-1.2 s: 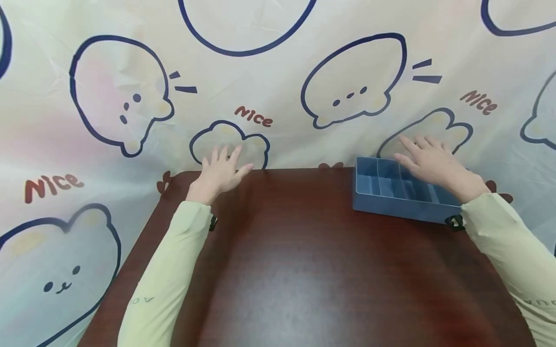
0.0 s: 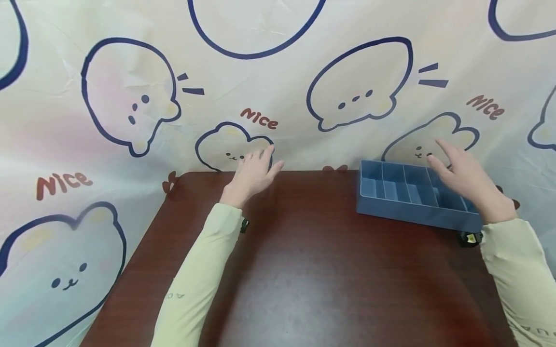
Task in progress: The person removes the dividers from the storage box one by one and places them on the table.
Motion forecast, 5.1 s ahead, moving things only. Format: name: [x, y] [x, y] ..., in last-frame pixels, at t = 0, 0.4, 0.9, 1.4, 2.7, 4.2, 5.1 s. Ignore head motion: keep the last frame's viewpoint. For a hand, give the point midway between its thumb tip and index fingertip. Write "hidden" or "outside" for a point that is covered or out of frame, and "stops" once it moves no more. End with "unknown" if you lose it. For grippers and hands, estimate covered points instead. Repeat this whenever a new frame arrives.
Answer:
left hand: [272, 155] [282, 155] [296, 158] [311, 164] [346, 177] [357, 182] [357, 182]
right hand: [426, 146] [434, 149] [449, 156] [453, 160] [470, 171] [480, 184] [477, 190]

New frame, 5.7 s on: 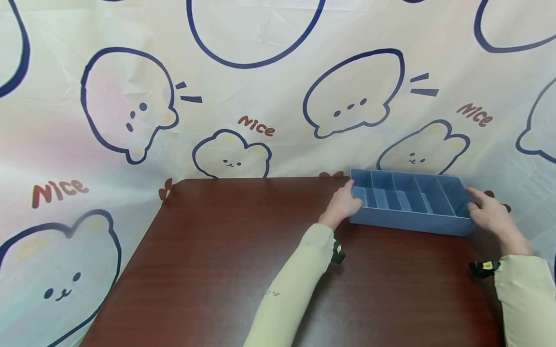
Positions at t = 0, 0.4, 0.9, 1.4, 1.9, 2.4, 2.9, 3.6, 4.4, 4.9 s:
blue plastic storage box with dividers: [411, 203] [410, 203] [407, 203] [406, 203] [404, 203] [401, 204] [398, 203] [395, 202] [390, 202] [388, 202]
left hand: [350, 189] [349, 188] [346, 189] [345, 190] [343, 190] [340, 190] [337, 191] [334, 191] [329, 191] [327, 192]
right hand: [465, 192] [464, 192] [461, 191] [458, 191] [456, 191] [454, 191] [449, 192] [446, 191] [441, 191] [438, 191]

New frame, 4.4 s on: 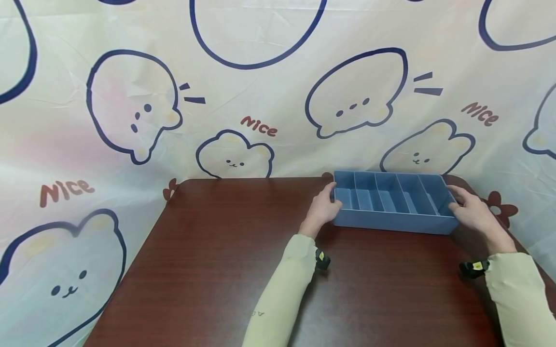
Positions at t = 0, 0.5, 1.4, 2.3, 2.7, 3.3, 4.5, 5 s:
blue plastic storage box with dividers: [394, 202] [391, 202] [387, 202] [383, 203] [381, 203] [379, 203] [373, 203] [372, 203]
left hand: [331, 191] [329, 192] [326, 192] [322, 193] [320, 194] [318, 194] [312, 195] [311, 195]
right hand: [445, 191] [443, 192] [439, 192] [433, 192] [432, 192] [430, 193] [424, 191] [422, 191]

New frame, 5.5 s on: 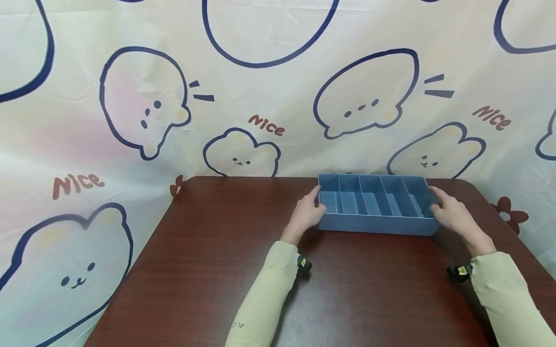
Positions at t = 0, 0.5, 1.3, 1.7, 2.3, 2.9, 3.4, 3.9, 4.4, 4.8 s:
blue plastic storage box with dividers: [376, 204] [374, 204] [369, 203] [366, 202] [363, 202] [361, 203] [358, 203] [356, 205] stops
left hand: [315, 195] [313, 195] [308, 196] [306, 195] [303, 196] [301, 196] [298, 197] [296, 197] stops
right hand: [427, 194] [425, 194] [418, 193] [416, 192] [413, 192] [410, 192] [406, 192] [403, 192] stops

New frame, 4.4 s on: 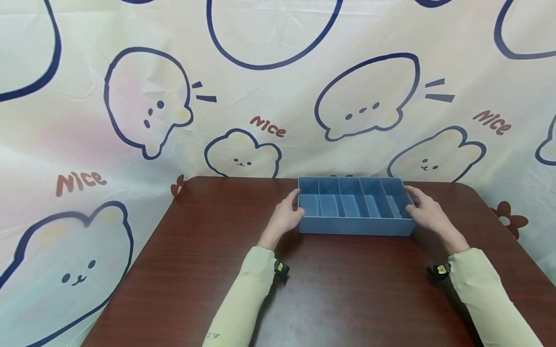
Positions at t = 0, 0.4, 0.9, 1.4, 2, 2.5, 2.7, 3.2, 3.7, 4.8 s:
left hand: [295, 199] [293, 199] [290, 200] [287, 200] [286, 200] [285, 199] [285, 199] [286, 198] [284, 189] [291, 175]

